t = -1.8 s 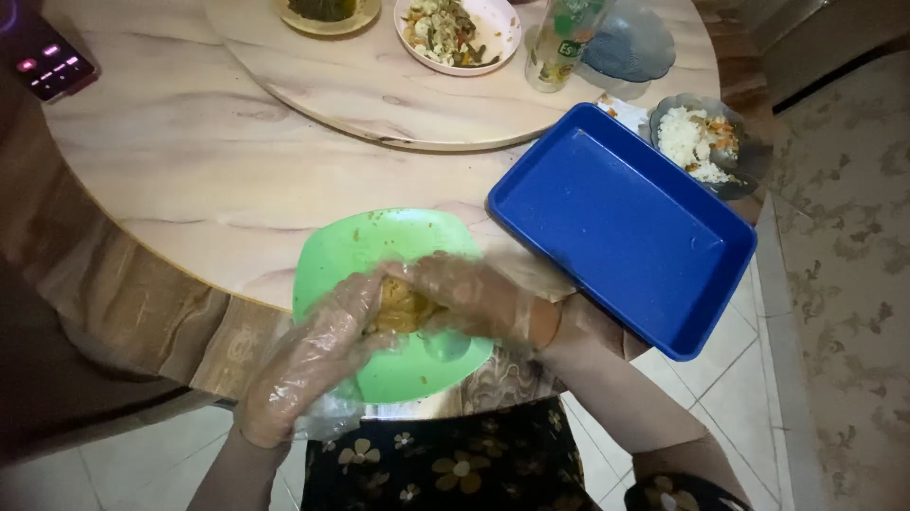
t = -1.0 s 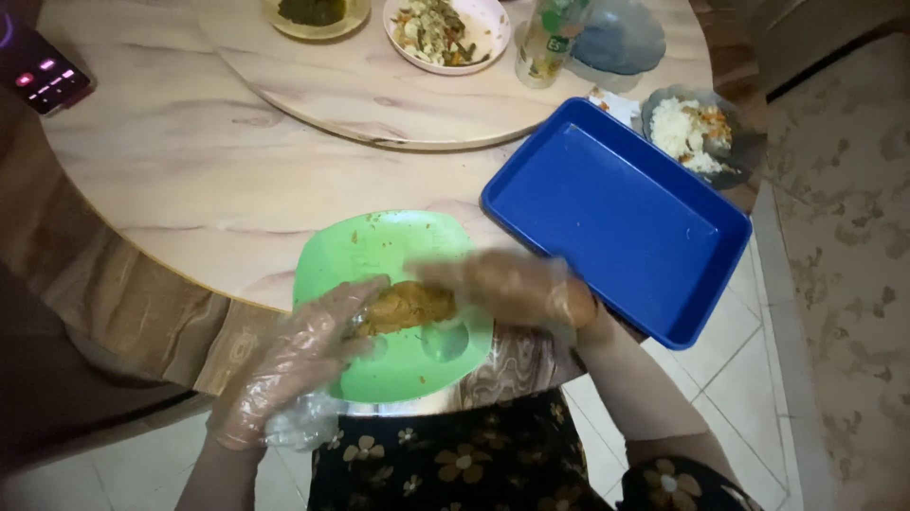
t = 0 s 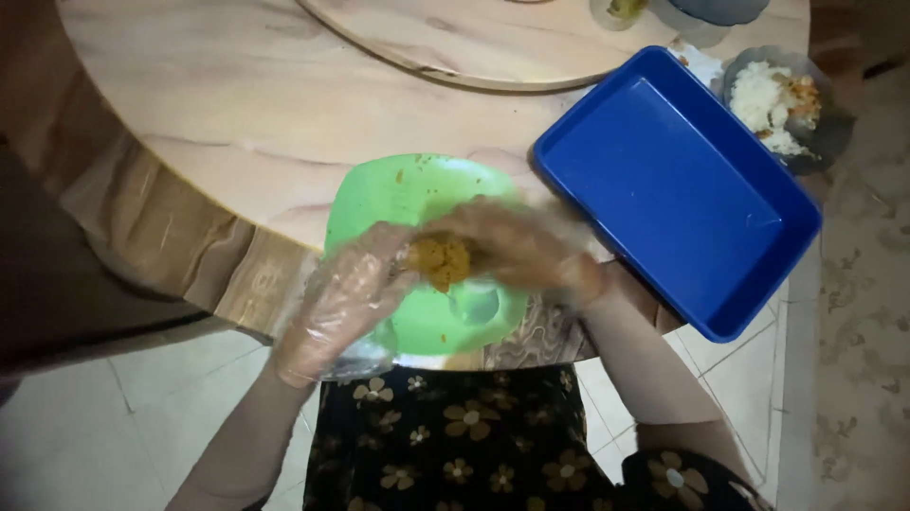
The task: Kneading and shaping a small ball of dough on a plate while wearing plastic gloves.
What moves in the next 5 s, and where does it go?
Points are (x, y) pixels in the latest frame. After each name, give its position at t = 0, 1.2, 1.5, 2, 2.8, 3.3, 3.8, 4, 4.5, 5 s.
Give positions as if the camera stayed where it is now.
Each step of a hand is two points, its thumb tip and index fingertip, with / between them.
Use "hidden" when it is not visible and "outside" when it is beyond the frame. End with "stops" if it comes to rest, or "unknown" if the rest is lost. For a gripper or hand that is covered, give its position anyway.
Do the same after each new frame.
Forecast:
left hand: (424, 283)/(418, 251) (406, 270)/(310, 287) (407, 289)/(426, 247) (410, 260)/(426, 247) (400, 281)/(447, 230) (421, 261)/(441, 257) (388, 292)/(427, 235) (400, 279)/(438, 231) (416, 292)/(429, 262) (453, 347)/(510, 298)
right hand: (453, 282)/(420, 229) (566, 285)/(446, 219) (456, 282)/(422, 222) (432, 251)/(449, 249) (443, 261)/(435, 238) (439, 266)/(419, 243) (461, 289)/(426, 222) (438, 281)/(412, 223) (438, 285)/(418, 223) (432, 289)/(411, 231)

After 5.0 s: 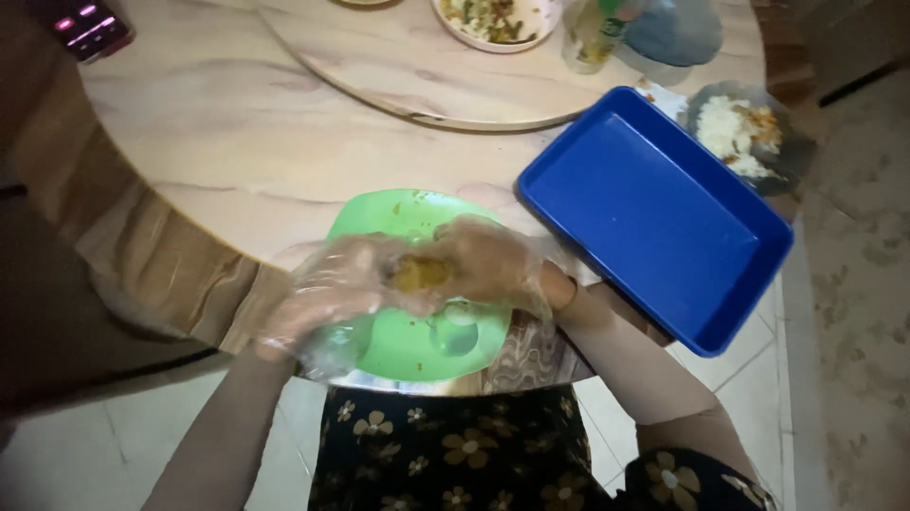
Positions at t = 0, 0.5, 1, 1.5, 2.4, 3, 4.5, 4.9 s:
ball of brown dough: (419, 273) (420, 275) (416, 278) (421, 283) (425, 284) (425, 282) (437, 298) (423, 291)
left hand: (441, 360)/(491, 313) (419, 291)/(415, 278) (391, 315)/(387, 266) (404, 315)/(410, 277) (370, 290)/(377, 282) (344, 292)/(374, 268) (356, 306)/(380, 264) (362, 304)/(383, 260)
right hand: (425, 314)/(404, 261) (414, 288)/(427, 271) (417, 300)/(411, 259) (507, 371)/(486, 361) (489, 254)/(406, 240) (439, 312)/(412, 259) (395, 342)/(387, 289) (383, 315)/(414, 285)

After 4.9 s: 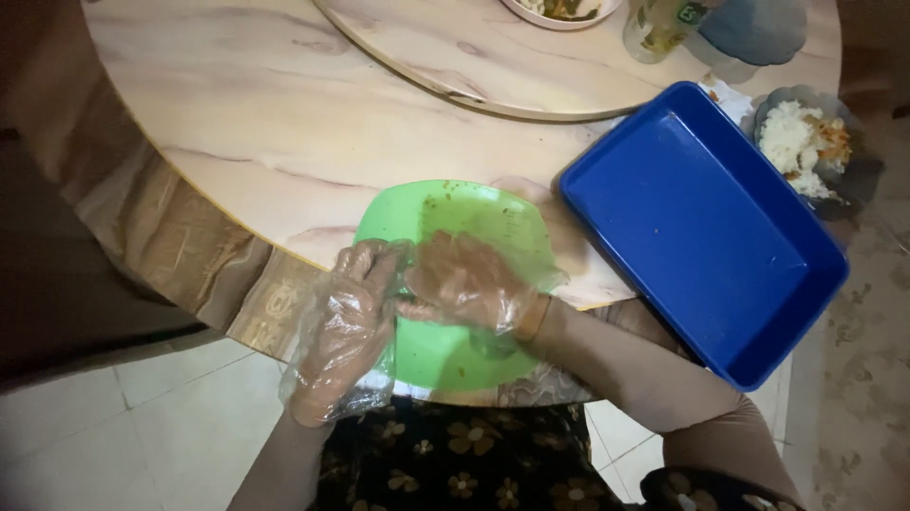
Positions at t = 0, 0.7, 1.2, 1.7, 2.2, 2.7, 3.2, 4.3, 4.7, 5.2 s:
ball of brown dough: (448, 291) (462, 288) (472, 284) (478, 274) (482, 284) (481, 290) (493, 289) (497, 268) (504, 270) (491, 283)
left hand: (383, 301)/(409, 257) (438, 316)/(454, 282) (505, 326)/(512, 280) (499, 305)/(518, 285) (485, 327)/(528, 290) (490, 341)/(510, 301) (529, 307)/(544, 271) (517, 280)/(504, 234) (506, 300)/(507, 245) (500, 323)/(512, 289)
right hand: (403, 313)/(438, 282) (504, 249)/(461, 249) (541, 159)/(470, 177) (546, 159)/(495, 161) (530, 169)/(493, 159) (555, 150)/(503, 155) (554, 153)/(498, 154) (553, 150)/(503, 152) (555, 149)/(519, 143) (544, 145)/(508, 141)

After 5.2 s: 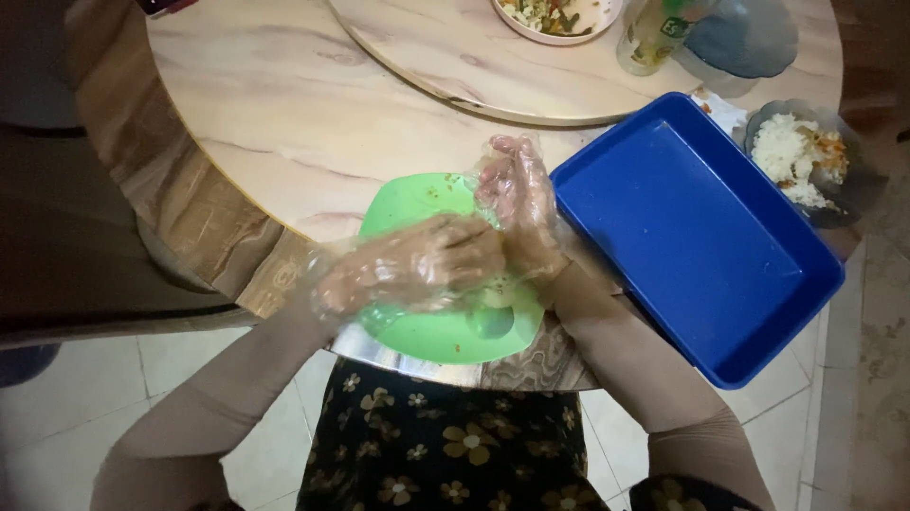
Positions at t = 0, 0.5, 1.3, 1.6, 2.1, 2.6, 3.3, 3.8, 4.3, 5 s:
ball of brown dough: (469, 263) (470, 251) (467, 264) (475, 260) (466, 263) (446, 263) (437, 235) (422, 261) (430, 254) (416, 275)
left hand: (477, 302)/(490, 271) (471, 246)/(480, 252) (490, 317)/(489, 282) (493, 288)/(488, 270) (482, 317)/(496, 285) (406, 217)/(424, 195) (467, 167)/(458, 194) (466, 166)/(461, 196) (469, 170)/(452, 207) (473, 167)/(451, 202)
right hand: (525, 142)/(494, 140) (520, 139)/(487, 141) (524, 145)/(493, 142) (519, 143)/(488, 141) (489, 167)/(477, 141) (413, 261)/(420, 249) (422, 259)/(429, 223) (425, 229)/(407, 215) (403, 272)/(421, 247) (381, 266)/(397, 257)

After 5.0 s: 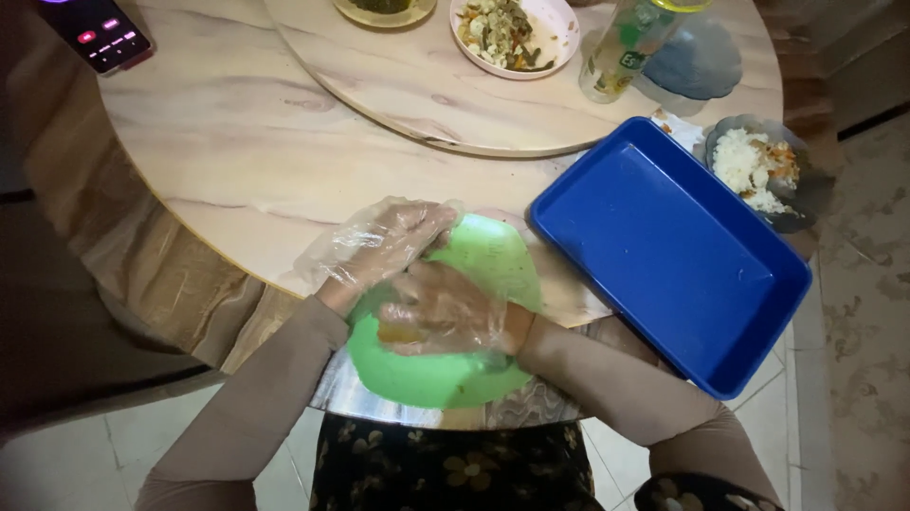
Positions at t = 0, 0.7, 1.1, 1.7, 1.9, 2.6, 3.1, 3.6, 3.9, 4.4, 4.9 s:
ball of brown dough: (409, 321) (448, 327) (430, 334) (435, 306) (431, 315) (418, 307) (450, 324) (450, 315) (442, 332) (453, 306) (439, 320)
right hand: (373, 318)/(387, 304) (430, 337)/(431, 336) (388, 340)/(404, 336) (411, 342)/(398, 287) (409, 369)/(412, 333) (404, 315)/(388, 289) (418, 367)/(422, 314) (433, 326)/(426, 315) (408, 363)/(414, 339) (413, 321)/(424, 317) (405, 368)/(399, 325)

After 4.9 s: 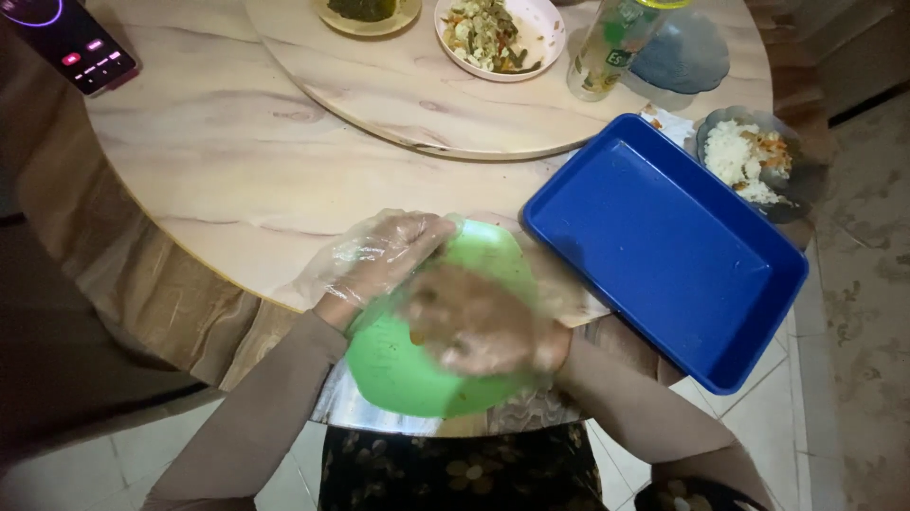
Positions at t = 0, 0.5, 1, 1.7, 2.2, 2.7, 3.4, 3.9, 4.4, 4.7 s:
ball of brown dough: (435, 326) (433, 320) (437, 317) (433, 323) (423, 301) (417, 315) (454, 323) (433, 319) (439, 302) (445, 323)
left hand: (445, 227)/(430, 257) (450, 221)/(435, 255) (452, 220)/(433, 254) (451, 218)/(437, 254) (451, 219)/(437, 253) (437, 198)/(452, 233) (443, 204)/(445, 246) (455, 201)/(451, 234) (448, 198)/(444, 241) (450, 205)/(447, 243)
right hand: (402, 376)/(394, 334) (404, 336)/(413, 319) (425, 341)/(427, 322) (410, 330)/(418, 320) (408, 369)/(404, 307) (391, 342)/(383, 301) (416, 374)/(424, 320) (398, 341)/(417, 307) (410, 333)/(414, 304) (408, 372)/(400, 300)

